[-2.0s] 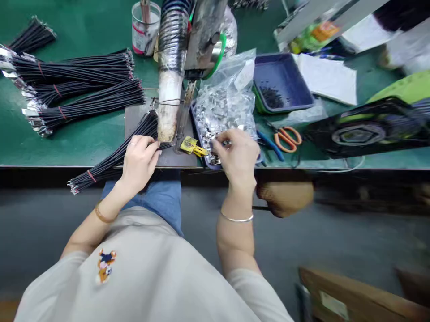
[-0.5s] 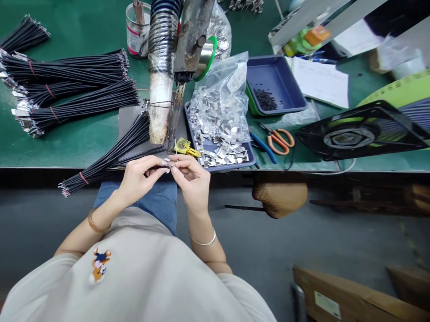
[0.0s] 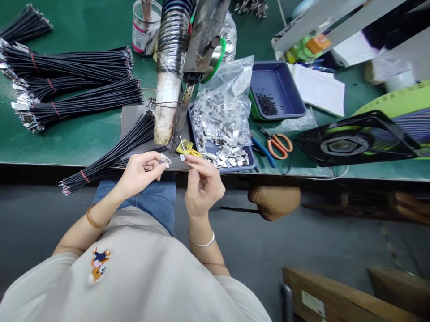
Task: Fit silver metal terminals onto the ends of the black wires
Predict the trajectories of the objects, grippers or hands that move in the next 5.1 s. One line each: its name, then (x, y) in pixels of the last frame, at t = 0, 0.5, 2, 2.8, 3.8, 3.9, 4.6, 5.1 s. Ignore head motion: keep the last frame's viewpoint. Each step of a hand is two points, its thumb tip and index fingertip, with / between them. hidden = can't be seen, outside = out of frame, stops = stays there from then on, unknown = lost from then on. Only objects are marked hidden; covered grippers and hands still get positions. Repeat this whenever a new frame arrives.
left hand: (171, 167)/(168, 166) (171, 162)/(168, 167) (169, 161)/(168, 163) (170, 160)/(168, 164) (168, 170)/(170, 175) (170, 170)/(171, 176) (171, 164)/(173, 169) (170, 165)/(171, 171)
right hand: (190, 169)/(183, 166) (180, 170)/(178, 170) (177, 166)/(178, 169) (178, 161)/(177, 166) (179, 163)/(178, 167) (177, 165)/(175, 168) (175, 164)/(175, 171) (173, 164)/(176, 171)

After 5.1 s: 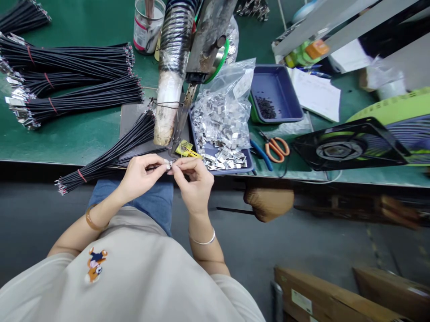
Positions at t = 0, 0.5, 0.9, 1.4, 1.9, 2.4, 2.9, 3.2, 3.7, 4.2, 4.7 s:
small bunch of black wires: (153, 166) (155, 160) (155, 158) (156, 162) (148, 186) (153, 146) (158, 157) (155, 179) (154, 168) (156, 170) (154, 172)
thin silver solder wire: (182, 148) (182, 144) (183, 141) (183, 139) hidden hidden hidden (211, 117) (179, 146) (180, 147) (177, 150)
left hand: (170, 167)/(170, 172) (170, 160)/(168, 164) (171, 159)/(169, 163) (171, 163)/(169, 169) (159, 187)/(161, 189) (154, 148)/(152, 150) (157, 160)/(157, 163) (168, 181)/(171, 179) (179, 168)/(169, 173) (170, 169)/(172, 171) (168, 171)/(167, 176)
right hand: (173, 165)/(176, 172) (176, 163)/(174, 167) (175, 164)/(175, 171) (183, 164)/(183, 168) unknown

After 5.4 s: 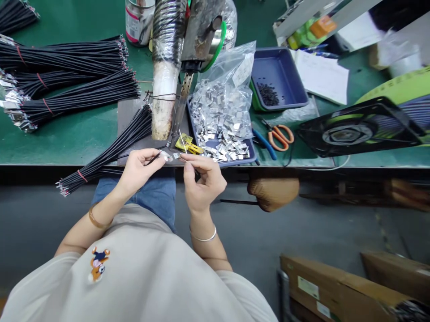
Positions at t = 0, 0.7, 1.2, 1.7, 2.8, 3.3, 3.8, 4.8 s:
thin silver solder wire: (182, 141) (180, 137) (183, 134) (179, 139) (179, 138) (178, 151) (178, 149) (181, 135)
left hand: (174, 161)/(170, 162) (170, 150)/(166, 158) (169, 156)/(169, 157) (168, 154)/(170, 157) (170, 156)/(169, 159) (171, 168)/(165, 176) (173, 171)/(167, 174) (175, 154)/(170, 158)
right hand: (184, 164)/(184, 165) (177, 159)/(177, 162) (179, 160)/(179, 165) (176, 157)/(175, 161) (178, 158)/(177, 163) (181, 161)/(183, 164) (179, 165)/(179, 171) (177, 157)/(175, 162)

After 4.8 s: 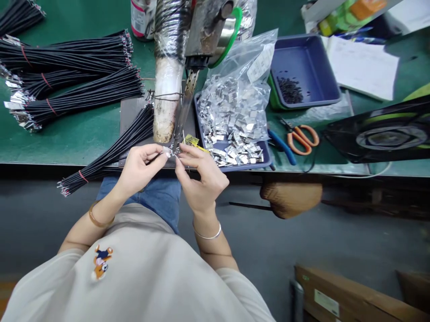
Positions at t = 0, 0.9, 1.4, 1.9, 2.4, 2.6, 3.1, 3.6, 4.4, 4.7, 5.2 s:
small bunch of black wires: (153, 157) (138, 157) (152, 179) (149, 165) (153, 166) (153, 167) (151, 166) (151, 164) (151, 162) (153, 160) (155, 157)
thin silver solder wire: (183, 138) (214, 114) (200, 132) (186, 149) (177, 146) (177, 146) (178, 149) (183, 147) (183, 146) (185, 141) (183, 136)
left hand: (177, 157)/(172, 162) (163, 155)/(156, 162) (169, 182)/(175, 184) (170, 171)/(167, 168) (171, 167)/(168, 169) (171, 167)/(170, 171) (173, 167)/(170, 169) (174, 169)/(169, 167) (175, 165)/(171, 167) (174, 162)/(171, 164) (173, 155)/(170, 159)
right hand: (179, 161)/(177, 166) (246, 152)/(249, 154) (214, 144)/(219, 145) (199, 160)/(202, 169) (174, 164)/(173, 165) (174, 165)/(174, 166) (184, 167)/(179, 166) (182, 169)/(183, 171) (183, 169)/(183, 169) (175, 170)/(174, 174) (178, 163)/(177, 166)

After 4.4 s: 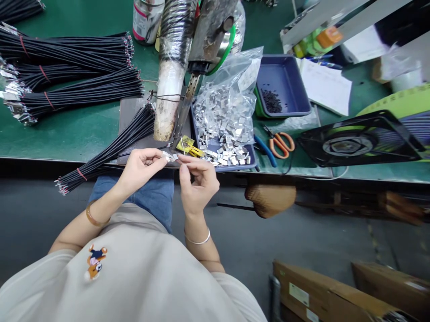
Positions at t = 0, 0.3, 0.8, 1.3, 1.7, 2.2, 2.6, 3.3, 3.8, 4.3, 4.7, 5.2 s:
small bunch of black wires: (151, 159) (153, 158) (155, 154) (155, 157) (155, 157) (155, 154) (156, 157) (157, 167) (150, 164) (155, 157) stops
thin silver solder wire: (182, 145) (184, 140) (182, 135) (184, 138) (181, 140) (180, 138) (179, 141) (184, 143) (193, 150) (184, 138) stops
left hand: (175, 162)/(170, 164) (173, 160)/(170, 161) (172, 153)/(169, 157) (170, 159)/(169, 161) (171, 158)/(171, 159) (170, 155)/(170, 158) (170, 157)/(169, 159) (172, 170)/(169, 171) (169, 164)/(167, 168) (166, 157)/(164, 164) stops
right hand: (181, 167)/(181, 167) (174, 168)/(173, 171) (176, 161)/(176, 164) (178, 162)/(177, 166) (177, 160)/(175, 163) (176, 160)/(174, 161) (176, 158)/(175, 160) (182, 162)/(184, 166) (200, 168)/(204, 162) (174, 162)/(173, 164) stops

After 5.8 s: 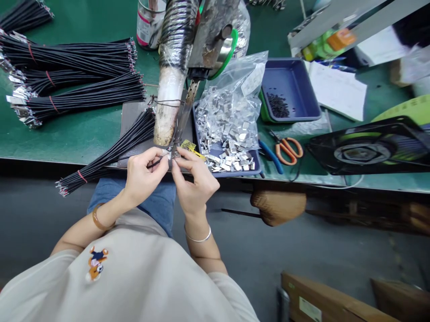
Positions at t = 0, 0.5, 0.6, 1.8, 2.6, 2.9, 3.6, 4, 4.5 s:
small bunch of black wires: (154, 162) (155, 166) (155, 166) (146, 147) hidden hidden hidden hidden hidden
thin silver solder wire: (179, 144) (181, 147) (181, 147) (211, 157) (194, 130) (225, 138) hidden hidden hidden
few black wires: hidden hidden hidden hidden (157, 142) (160, 158) (155, 166) (158, 158) (154, 158)
left hand: (167, 159)/(168, 164) (166, 163)/(166, 168) (166, 164)/(166, 169) (147, 147)/(146, 146) (152, 146)/(151, 148) (156, 159)/(156, 158) (161, 166)/(163, 168) (156, 159)/(159, 162) (140, 138)/(142, 142)
right hand: (173, 163)/(172, 164) (175, 168)/(173, 169) (176, 167)/(175, 169) (213, 181)/(213, 173) (199, 170)/(200, 176) (232, 165)/(232, 173) (224, 155)/(224, 159) (223, 152)/(221, 155) (222, 153)/(223, 156)

